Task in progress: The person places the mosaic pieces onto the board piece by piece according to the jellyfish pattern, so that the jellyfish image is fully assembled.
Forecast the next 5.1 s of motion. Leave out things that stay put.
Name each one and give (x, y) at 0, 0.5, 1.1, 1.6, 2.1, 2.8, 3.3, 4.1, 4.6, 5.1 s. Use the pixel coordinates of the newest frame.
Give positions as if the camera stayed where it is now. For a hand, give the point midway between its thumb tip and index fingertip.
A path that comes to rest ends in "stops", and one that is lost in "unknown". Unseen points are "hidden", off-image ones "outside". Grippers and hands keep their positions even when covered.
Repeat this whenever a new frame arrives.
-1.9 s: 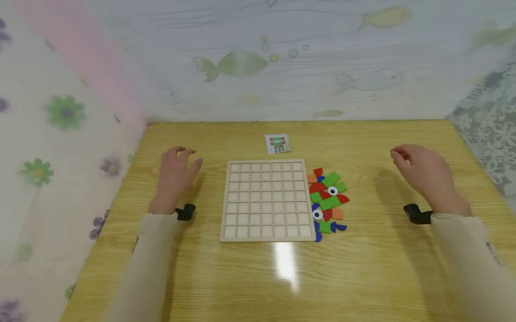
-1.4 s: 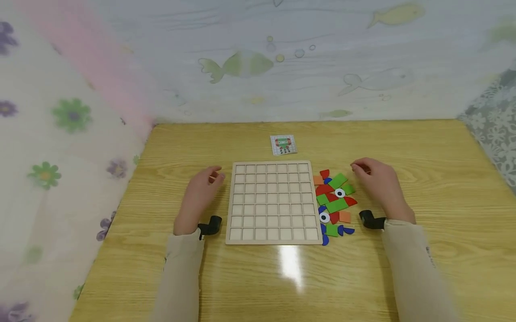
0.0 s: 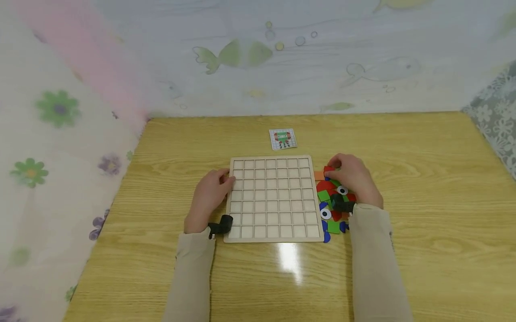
red quarter-circle piece: (328, 169) (325, 166) (303, 163) (283, 165) (258, 171) (248, 175) stops
right hand: (325, 170) (323, 164) (301, 160) (280, 161) (258, 168) (248, 172) (248, 173) (258, 172) (276, 173) (305, 166)

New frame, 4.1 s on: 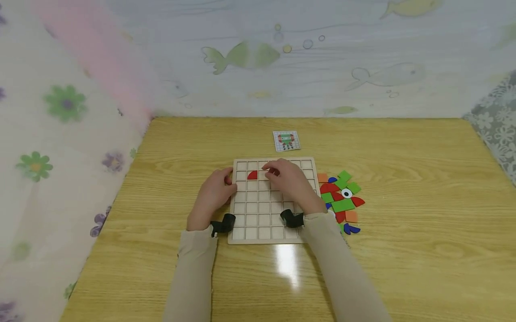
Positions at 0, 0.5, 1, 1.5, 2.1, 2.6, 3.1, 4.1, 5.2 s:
green square piece: (345, 176) (345, 176) hidden hidden (343, 175) (340, 174) (325, 165) (285, 170) (263, 174)
right hand: (262, 173) (280, 175) (309, 167) (334, 168) (342, 174) (339, 171) (323, 160) (283, 165) (264, 171)

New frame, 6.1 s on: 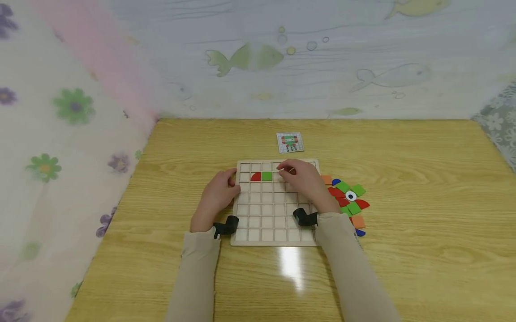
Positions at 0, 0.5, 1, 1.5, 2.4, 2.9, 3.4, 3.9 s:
green square piece: (343, 187) (343, 187) (343, 187) (342, 185) (344, 181) (347, 179) (343, 176) (317, 173)
right hand: (276, 171) (305, 169) (333, 171) (339, 184) (341, 182) (344, 181) (340, 175) (315, 169)

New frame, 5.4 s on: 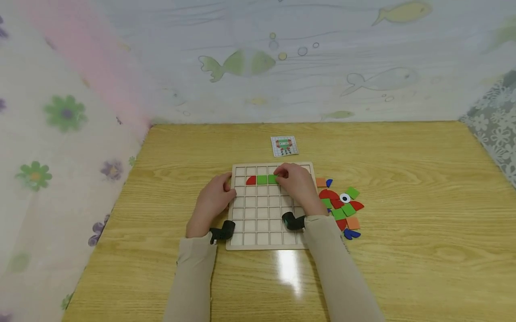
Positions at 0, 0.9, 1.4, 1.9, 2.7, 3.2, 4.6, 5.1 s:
green square piece: (326, 203) (326, 203) (326, 203) (326, 203) (326, 203) (326, 201) (291, 180) (284, 177)
right hand: (273, 177) (283, 177) (314, 180) (330, 184) (325, 203) (322, 205) (287, 177) (284, 174)

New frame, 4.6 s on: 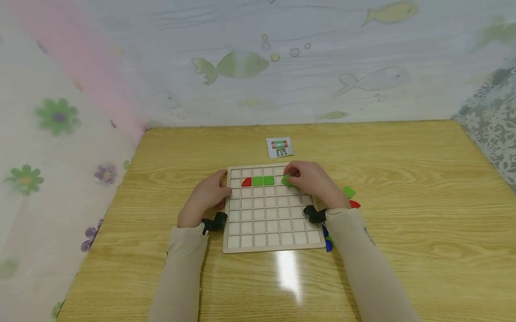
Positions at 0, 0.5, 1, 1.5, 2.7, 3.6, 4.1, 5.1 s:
red quarter-circle piece: (318, 190) (318, 190) (318, 190) (318, 190) (318, 184) (319, 172) (307, 169) (290, 178)
right hand: (283, 177) (279, 175) (280, 176) (297, 167) (314, 187) (312, 174) (299, 173) (286, 175)

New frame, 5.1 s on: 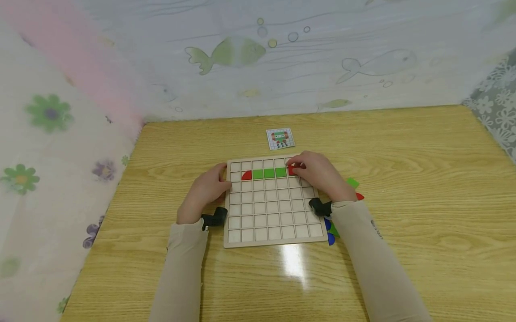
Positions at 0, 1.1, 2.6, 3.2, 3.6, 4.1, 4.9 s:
orange square piece: hidden hidden (303, 161) (274, 168) (260, 173) (248, 183) (246, 185)
right hand: (287, 168) (303, 160) (297, 159) (269, 165) (257, 170) (245, 179) (245, 180)

